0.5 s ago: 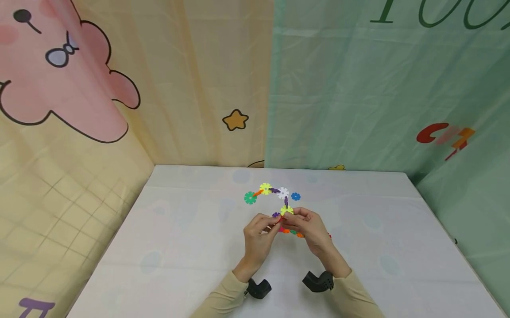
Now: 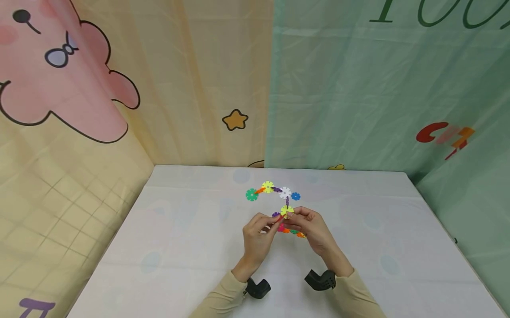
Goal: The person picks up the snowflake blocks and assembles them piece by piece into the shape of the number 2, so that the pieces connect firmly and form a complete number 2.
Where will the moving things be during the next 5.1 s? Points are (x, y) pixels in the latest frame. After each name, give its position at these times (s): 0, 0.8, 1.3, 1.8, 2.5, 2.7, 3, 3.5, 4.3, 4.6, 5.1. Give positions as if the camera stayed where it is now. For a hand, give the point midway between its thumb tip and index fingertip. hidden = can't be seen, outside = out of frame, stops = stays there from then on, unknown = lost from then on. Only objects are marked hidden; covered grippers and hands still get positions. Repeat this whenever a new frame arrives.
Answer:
curved chain of multicolored snowflake blocks: (285, 193) (287, 194) (288, 195) (287, 196) (300, 191) (298, 191) (294, 192) (293, 194) (296, 196) (292, 195) (292, 190)
right hand: (285, 216) (287, 216) (288, 216) (290, 216) (297, 211) (299, 210) (293, 212) (291, 214) (294, 218) (288, 216) (286, 217)

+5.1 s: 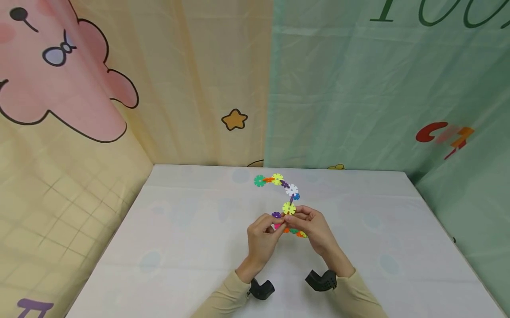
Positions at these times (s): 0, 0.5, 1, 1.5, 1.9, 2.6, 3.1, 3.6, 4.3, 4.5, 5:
red snowflake block: (284, 218) (298, 212) (312, 210) (313, 210) (308, 213) (292, 214) (285, 217) stops
left hand: (284, 225) (279, 227) (279, 228) (277, 230) (276, 231) (274, 233) (283, 228) (280, 224) stops
right hand: (286, 217) (298, 207) (310, 205) (312, 204) (306, 209) (293, 213) (285, 214) (282, 212) (293, 208) (290, 210) (288, 212)

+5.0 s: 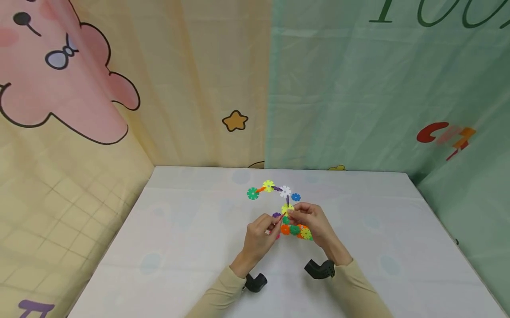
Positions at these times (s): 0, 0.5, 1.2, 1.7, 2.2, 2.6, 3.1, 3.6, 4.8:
pink snowflake block: (277, 237) (277, 237) (272, 235) (275, 231) (276, 225) (278, 223) (279, 219) (278, 217) (271, 216)
left hand: (279, 225) (280, 221) (275, 237) (275, 233) (274, 227) (277, 223) (277, 221) (277, 220) (269, 217)
right hand: (288, 213) (281, 212) (286, 207) (287, 209) (288, 208) (287, 209) (288, 210) (284, 210) (274, 222)

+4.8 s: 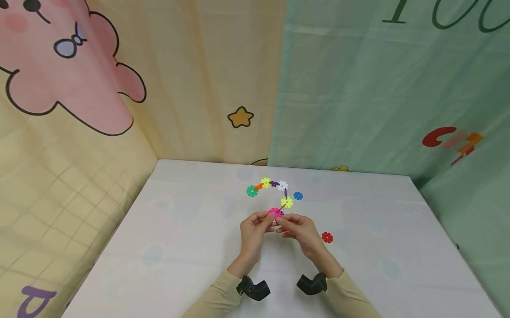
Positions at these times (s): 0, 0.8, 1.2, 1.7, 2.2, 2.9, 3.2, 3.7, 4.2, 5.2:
curved chain of multicolored snowflake blocks: (283, 185) (300, 179) (298, 174) (300, 174) (298, 176) (297, 177) (293, 177) (296, 180) (294, 177) (304, 178)
red snowflake block: (281, 208) (295, 204) (300, 200) (302, 198) (297, 200) (294, 201) (292, 201) (292, 203) (295, 200) (302, 200)
pink snowflake block: (275, 214) (287, 209) (294, 207) (295, 205) (290, 206) (287, 207) (286, 207) (285, 209) (288, 206) (296, 205)
orange snowflake block: (287, 228) (287, 228) (286, 228) (282, 230) (282, 213) (280, 215) (281, 217) (279, 215) (281, 214) (289, 212)
left hand: (272, 214) (288, 231) (286, 230) (281, 231) (279, 215) (278, 219) (279, 220) (278, 218) (277, 217) (273, 220)
right hand: (276, 220) (289, 213) (295, 209) (298, 208) (292, 209) (289, 211) (288, 211) (285, 212) (284, 212) (292, 210)

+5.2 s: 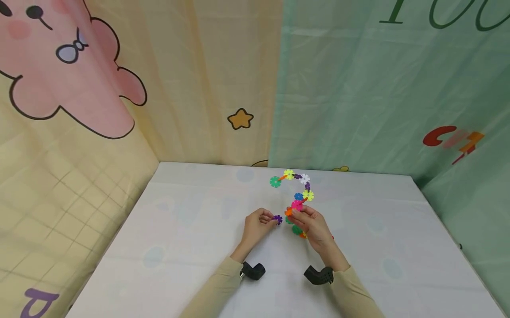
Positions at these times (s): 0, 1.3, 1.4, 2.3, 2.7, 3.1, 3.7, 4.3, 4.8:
curved chain of multicolored snowflake blocks: (304, 178) (306, 174) (306, 174) (302, 175) (296, 173) (297, 175) (304, 171) stops
red snowflake block: (303, 201) (304, 198) (304, 198) (301, 201) (296, 196) (299, 195) (309, 191) stops
pink snowflake block: (296, 206) (298, 204) (298, 204) (294, 206) (291, 203) (294, 201) (305, 198) stops
orange snowflake block: (289, 212) (290, 211) (291, 212) (288, 213) (285, 210) (289, 209) (300, 205) stops
purple snowflake block: (277, 219) (282, 221) (282, 221) (282, 220) (280, 216) (283, 216) (295, 212) stops
left hand: (274, 221) (280, 222) (280, 222) (280, 221) (277, 217) (279, 214) (286, 213) (282, 223) (281, 217)
right hand: (292, 211) (293, 209) (293, 209) (287, 213) (286, 213) (285, 218) (297, 214) stops

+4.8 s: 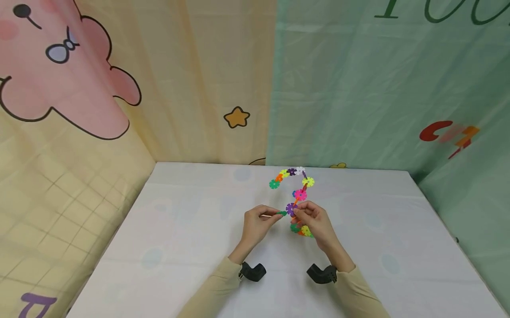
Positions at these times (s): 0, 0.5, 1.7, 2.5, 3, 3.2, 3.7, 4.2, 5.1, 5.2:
curved chain of multicolored snowflake blocks: (300, 170) (297, 168) (290, 167) (295, 168) (304, 169) (305, 169) (310, 165) (307, 163) (302, 160) (302, 160)
red snowflake block: (304, 188) (303, 186) (299, 186) (301, 187) (308, 189) (311, 188) (316, 186) (315, 184) (312, 181) (312, 181)
pink snowflake block: (300, 195) (299, 193) (296, 193) (297, 195) (303, 196) (307, 196) (312, 193) (312, 191) stops
orange snowflake block: (296, 202) (295, 201) (292, 202) (292, 203) (298, 203) (302, 202) (308, 199) stops
purple snowflake block: (291, 209) (291, 209) (288, 210) (286, 210) (292, 210) (297, 209) (303, 206) stops
green snowflake block: (282, 213) (283, 214) (281, 221) (283, 219) (286, 219) (291, 219) (296, 216) stops
left hand: (280, 215) (280, 216) (281, 225) (282, 224) (286, 223) (290, 226) (296, 229) (286, 232) (282, 229) (282, 229)

